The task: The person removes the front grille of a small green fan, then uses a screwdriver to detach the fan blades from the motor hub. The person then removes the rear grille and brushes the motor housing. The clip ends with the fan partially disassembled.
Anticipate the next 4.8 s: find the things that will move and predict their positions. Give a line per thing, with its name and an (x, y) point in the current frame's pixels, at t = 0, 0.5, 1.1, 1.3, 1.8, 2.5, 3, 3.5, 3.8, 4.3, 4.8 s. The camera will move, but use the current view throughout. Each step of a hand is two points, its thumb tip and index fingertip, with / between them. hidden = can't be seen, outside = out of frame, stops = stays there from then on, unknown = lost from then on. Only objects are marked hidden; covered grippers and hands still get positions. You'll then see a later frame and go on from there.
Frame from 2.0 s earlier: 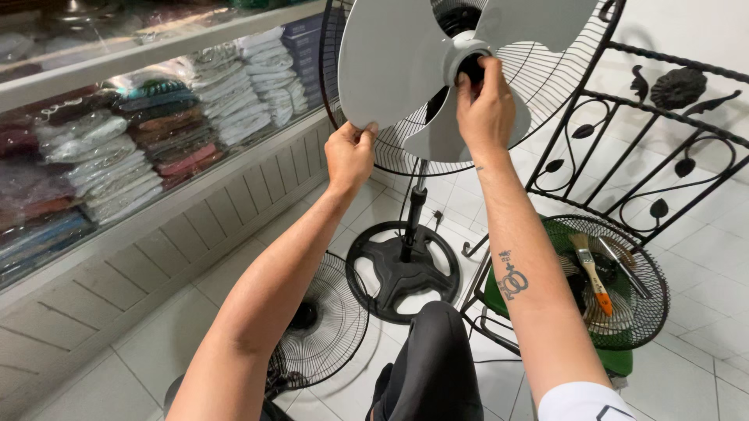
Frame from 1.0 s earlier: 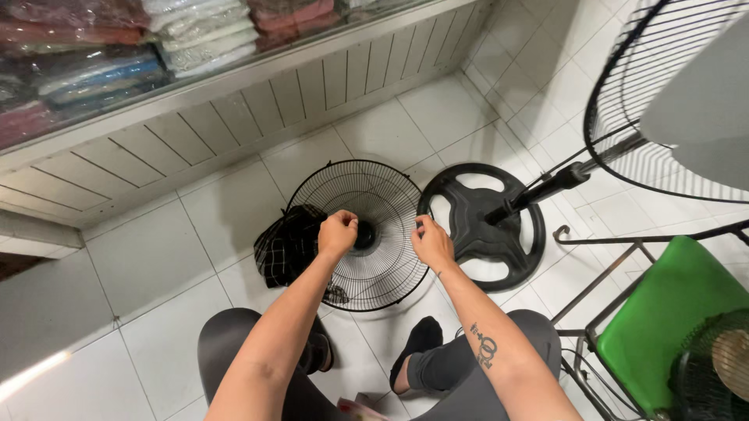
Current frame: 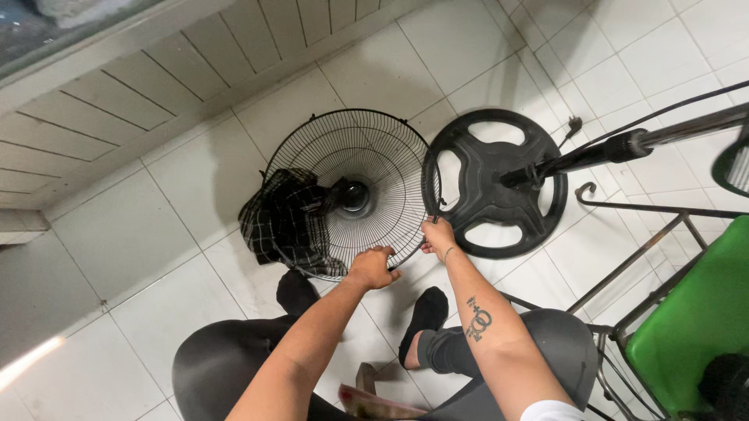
large black wire front grille: (350, 195) (353, 127) (329, 130) (374, 110) (527, 31) outside outside outside outside outside hidden
left hand: (397, 274)/(389, 254) (322, 138)/(320, 138) (132, 67)/(141, 92) (89, 22)/(118, 56) outside/(200, 8) outside outside outside unknown
right hand: (421, 224)/(422, 224) (419, 126)/(418, 128) (523, 104)/(498, 90) (594, 119)/(535, 116) (742, 193)/(692, 173) outside outside outside outside outside outside

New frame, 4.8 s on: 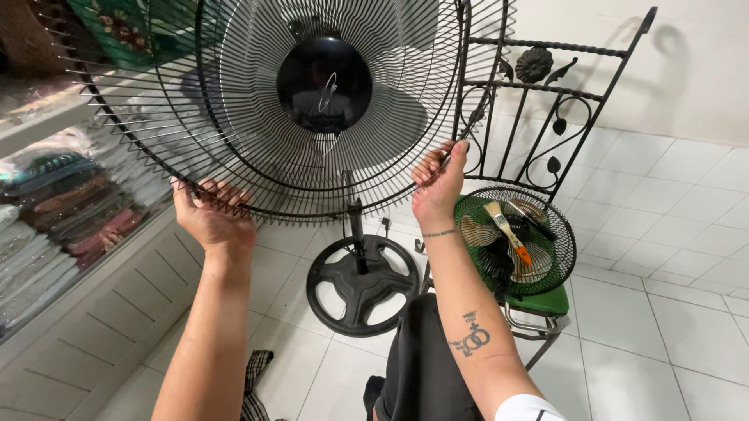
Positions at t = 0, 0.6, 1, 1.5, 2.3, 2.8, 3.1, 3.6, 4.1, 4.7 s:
large black wire front grille: (310, 76) (321, 105) (339, 140) (340, 107) (357, 71) (358, 76) (358, 76) (357, 72) (360, 81) (363, 75)
left hand: (165, 181)/(204, 192) (105, 105)/(144, 110) (149, 105)/(175, 130) (151, 138)/(184, 170) (192, 136)/(211, 131) (205, 147)/(220, 142) (210, 153)/(224, 148) (214, 149)/(219, 148) (195, 98)/(154, 79) (261, 83)/(175, 49)
right hand: (466, 141)/(442, 150) (514, 58)/(500, 72) (489, 60)/(487, 64) (513, 69)/(537, 51) (491, 37)/(489, 34) (484, 46)/(478, 39) (482, 46)/(476, 36) (479, 39)/(480, 36) (481, 16)/(474, 11) (483, 19)/(483, 6)

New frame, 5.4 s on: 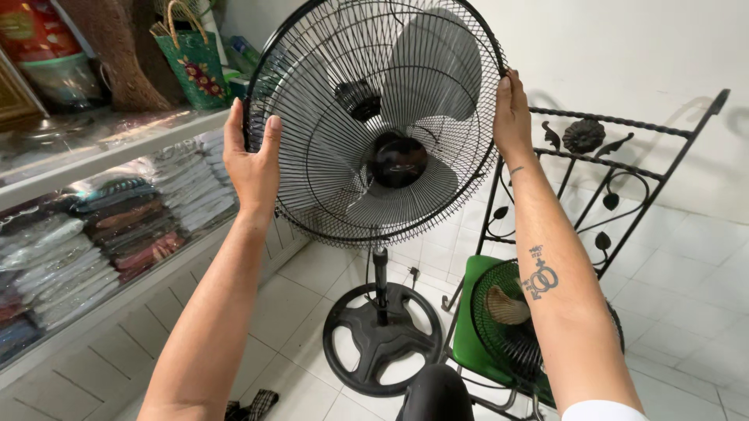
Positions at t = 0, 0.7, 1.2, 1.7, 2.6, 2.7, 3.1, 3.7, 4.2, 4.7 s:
large black wire front grille: (382, 126) (365, 144) (365, 144) (365, 144) (373, 131) (368, 131) (362, 130) (360, 131) (362, 134) (355, 136)
left hand: (275, 119)/(237, 100) (426, 257)/(425, 230) (407, 270)/(405, 246) (329, 222)/(320, 191) (253, 143)/(204, 122) (235, 167)/(209, 150) (238, 203)/(240, 195) (247, 207)/(227, 189) (251, 208)/(226, 190) (241, 216)/(243, 206)
right hand: (504, 80)/(512, 69) (520, 263)/(534, 239) (504, 292)/(511, 267) (471, 252)/(485, 216) (486, 99)/(495, 87) (496, 105)/(483, 100) (498, 121)/(473, 123) (495, 133)/(470, 138) (496, 134)/(471, 141) (490, 135)/(464, 133)

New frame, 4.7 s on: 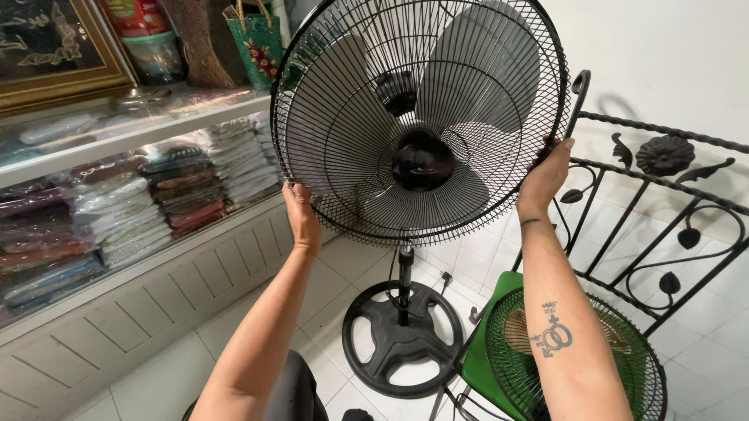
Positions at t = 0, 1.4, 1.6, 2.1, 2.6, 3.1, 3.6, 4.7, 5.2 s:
large black wire front grille: (421, 122) (419, 130) (420, 130) (418, 132) (409, 126) (408, 126) (404, 131) (401, 141) (408, 134)
left hand: (296, 184)/(300, 173) (252, 161)/(295, 152) (255, 162)/(294, 153) (275, 173)/(269, 143) (300, 175)/(271, 146) (295, 174)/(269, 149) (295, 177)/(266, 151) (292, 178)/(271, 156) (300, 178)/(269, 158)
right hand: (573, 142)/(541, 134) (569, 149)/(540, 135) (570, 147)/(540, 138) (565, 148)/(534, 145) (475, 216)/(478, 210) (431, 245)/(399, 233) (405, 240)/(396, 237) (401, 240)/(392, 237) (419, 237)/(405, 235)

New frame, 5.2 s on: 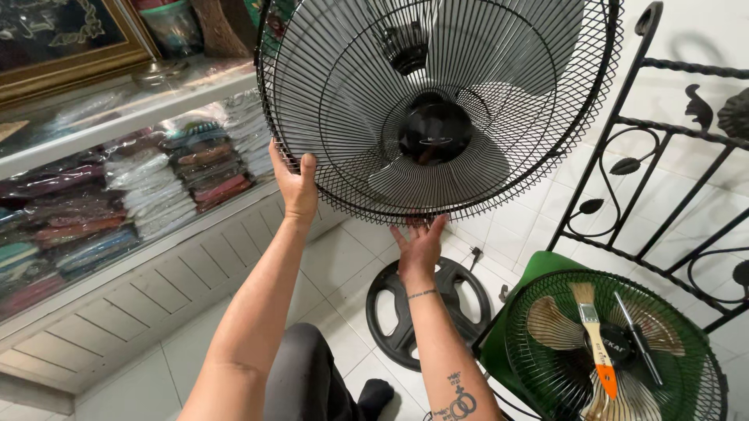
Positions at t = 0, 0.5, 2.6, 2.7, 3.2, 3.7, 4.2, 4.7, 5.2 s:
large black wire front grille: (437, 98) (444, 90) (460, 112) stops
paintbrush with orange-tipped handle: (594, 338) (594, 338) (594, 338) (594, 338) (594, 338) (653, 343) (657, 348) (685, 385) (696, 352)
black-handled screwdriver: (639, 339) (639, 339) (639, 339) (639, 339) (639, 339) (701, 382) outside outside outside
left hand: (310, 157)/(279, 133) (317, 156)/(286, 131) outside (425, 35)/outside (461, 249)/(469, 206) (568, 365)/(593, 335) (600, 383)/(619, 356) (648, 381)/(676, 356) (668, 351)/(688, 342)
right hand: (450, 220)/(436, 213) (447, 217)/(439, 207) (583, 146)/(611, 144) (564, 142)/(617, 129) (573, 247)/(625, 224) (650, 364)/(670, 348) (655, 366)/(667, 354) (668, 381)/(678, 374) outside/(735, 312)

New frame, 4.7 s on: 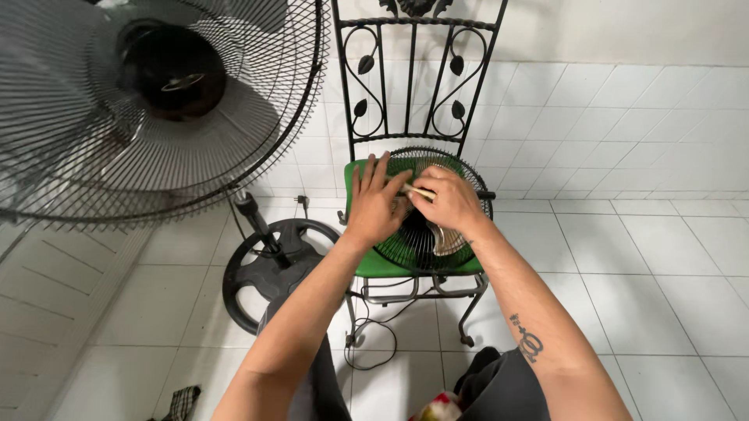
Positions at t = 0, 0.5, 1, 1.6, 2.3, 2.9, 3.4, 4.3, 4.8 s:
paintbrush with orange-tipped handle: (421, 192) (409, 166) (393, 138) (432, 171) (455, 170) (423, 210) (437, 196) (462, 197) (505, 196)
black-handled screwdriver: (480, 195) (443, 177) (400, 163) (424, 167) (356, 191) (349, 201) (353, 200) (350, 202) (332, 204)
left hand: (403, 202)/(406, 175) (394, 172)/(400, 159) (405, 166)/(390, 159) (407, 185)/(419, 207) (359, 202)/(356, 192) (353, 208)/(345, 198) (354, 211)/(346, 201) (356, 212)/(349, 203) (342, 207)/(338, 203)
right hand: (410, 194)/(414, 187) (418, 115)/(410, 126) (442, 88)/(437, 105) (439, 175)/(425, 172) (462, 167)/(477, 153) (425, 201)/(426, 185) (440, 189)/(443, 174) (461, 178)/(469, 167) (517, 149)/(509, 155)

